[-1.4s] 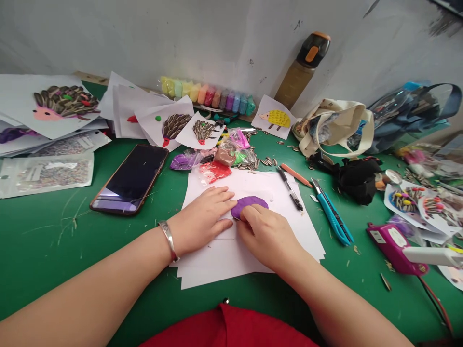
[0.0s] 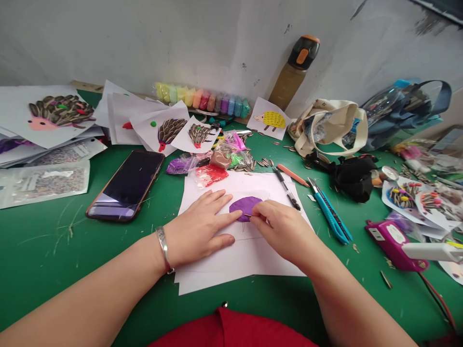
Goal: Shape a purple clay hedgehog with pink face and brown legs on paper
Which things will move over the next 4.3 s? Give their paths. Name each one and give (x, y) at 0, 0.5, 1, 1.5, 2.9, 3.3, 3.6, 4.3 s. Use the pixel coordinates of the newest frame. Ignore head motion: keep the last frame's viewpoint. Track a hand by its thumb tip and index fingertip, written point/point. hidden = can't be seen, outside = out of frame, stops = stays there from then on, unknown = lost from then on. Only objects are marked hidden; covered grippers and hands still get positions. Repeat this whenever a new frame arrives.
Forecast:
thin strip of brown clay: hidden hidden (261, 206) (274, 191) hidden hidden hidden hidden
left hand: (231, 238)/(241, 213) (231, 243)/(242, 217) (230, 243)/(245, 215) (229, 242)/(243, 217) (219, 233)/(229, 230) (225, 230)/(229, 229) (225, 224)/(224, 230) (221, 213)/(224, 217)
right hand: (255, 216)/(255, 224) (254, 219)/(256, 227) (268, 207)/(268, 214) (279, 195)/(280, 202) (274, 209)/(257, 206) (253, 221)/(234, 216) (249, 216)/(229, 211) (249, 213)/(227, 206)

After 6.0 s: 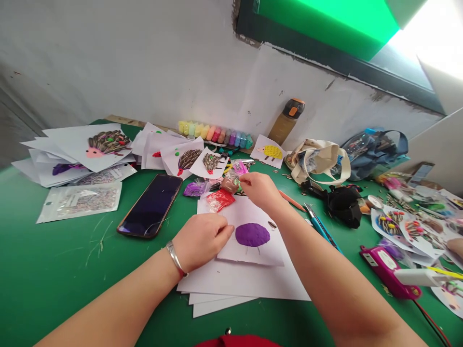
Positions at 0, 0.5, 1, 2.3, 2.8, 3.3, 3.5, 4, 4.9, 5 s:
bag of pink clay: (240, 169) (238, 166) (239, 170) (234, 209) (236, 213) (235, 221) (235, 222) (234, 224) (229, 239) (230, 241)
bag of brown clay: (230, 183) (229, 186) (231, 202) stops
left hand: (231, 225)/(217, 240) (230, 226)/(219, 241) (231, 225)/(223, 238) (245, 222)/(241, 225) (246, 222)/(234, 234) (240, 223)/(236, 235) (245, 227)/(238, 239) (245, 224)/(240, 230) (246, 231)/(239, 239) (245, 231)/(238, 241)
right hand: (247, 182)/(240, 189) (238, 177)/(230, 176) (244, 177)/(240, 183) (238, 219)/(234, 219) (239, 220)/(246, 231) (243, 226)/(239, 226) (243, 224)/(244, 231) (246, 224)/(241, 223) (243, 232)/(251, 237) (244, 232)/(245, 234)

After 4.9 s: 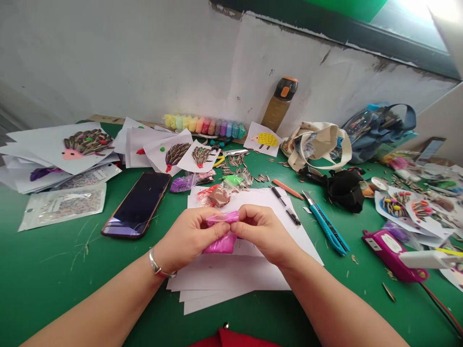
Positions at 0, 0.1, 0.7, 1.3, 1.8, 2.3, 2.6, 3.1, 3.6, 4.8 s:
bag of pink clay: (221, 234) (222, 236) (221, 239) (220, 246) (222, 248) (223, 251) (225, 254) (224, 257) (221, 250) (217, 235)
left hand: (233, 226)/(228, 235) (232, 226)/(226, 237) (231, 225)/(232, 230) (234, 229)/(233, 236) (232, 230)/(233, 240) (237, 237)/(224, 252) (234, 238)/(221, 251) (237, 240)/(223, 252) (237, 231)/(227, 246) (230, 217)/(227, 225)
right hand: (230, 227)/(239, 231) (230, 227)/(233, 228) (233, 228)/(230, 225) (233, 232)/(231, 230) (231, 234)/(228, 228) (231, 233)/(229, 227) (234, 230)/(232, 232) (232, 232)/(233, 235) (235, 227)/(234, 229) (243, 224)/(245, 224)

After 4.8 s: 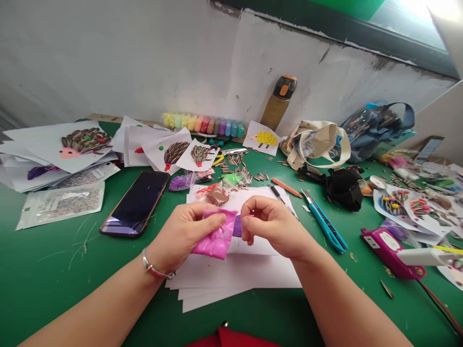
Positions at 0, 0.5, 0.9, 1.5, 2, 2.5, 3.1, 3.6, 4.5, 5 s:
bag of pink clay: (215, 233) (208, 205) (197, 195) (191, 199) stops
small piece of pink clay: hidden (246, 204) (247, 200) (241, 208) (229, 220) (229, 221) (231, 217) (228, 219) (223, 223) (223, 226)
left hand: (228, 215)/(226, 223) (208, 191)/(214, 198) (207, 191)/(196, 172) (223, 213)/(225, 207) (233, 217)/(232, 228) (233, 217)/(230, 231) (234, 214)/(233, 227) (229, 209)/(229, 224) (216, 227)/(222, 232) (219, 228)/(219, 238)
right hand: (241, 222)/(243, 222) (252, 195)/(249, 201) (251, 199)/(246, 193) (241, 212)/(238, 204) (230, 226)/(221, 197) (233, 215)/(230, 225) (234, 214)/(234, 222) (233, 215)/(235, 224) (227, 226)/(226, 230) (244, 230)/(230, 234)

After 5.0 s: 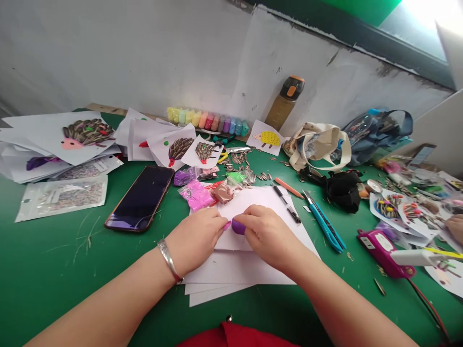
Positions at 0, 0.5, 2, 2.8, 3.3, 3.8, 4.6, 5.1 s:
left hand: (225, 225)/(224, 235) (226, 228)/(225, 236) (225, 227)/(226, 234) (223, 228)/(225, 237) (224, 229)/(224, 238) (222, 228)/(223, 237) (223, 227)/(230, 227) (223, 230)/(230, 230)
right hand: (250, 228)/(235, 231) (245, 227)/(233, 227) (247, 227)/(230, 224) (244, 236)/(229, 228) (244, 236)/(229, 229) (241, 241)/(228, 235) (244, 243)/(228, 236) (249, 241)/(235, 235)

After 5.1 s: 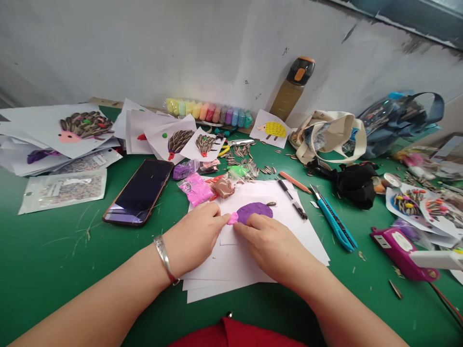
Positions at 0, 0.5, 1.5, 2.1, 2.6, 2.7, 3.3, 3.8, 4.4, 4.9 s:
sunflower seed: (271, 204) (271, 204) (271, 204) (271, 204) (271, 204) (271, 204) (271, 204) (271, 204) (269, 204) (246, 204)
left hand: (223, 225)/(231, 225) (224, 225)/(228, 228) (225, 225)/(235, 216) (228, 227)/(237, 216) (228, 225)/(235, 220) (228, 225)/(234, 219) (227, 223)/(237, 212) (227, 225)/(234, 221) (232, 227)/(235, 212) (230, 229)/(227, 223)
right hand: (249, 237)/(235, 230) (254, 225)/(237, 211) (255, 236)/(238, 227) (253, 242)/(237, 226) (253, 240)/(234, 222) (252, 240)/(235, 223) (255, 241)/(235, 222) (255, 241)/(238, 230) (276, 203)/(267, 206) (254, 203)/(245, 206)

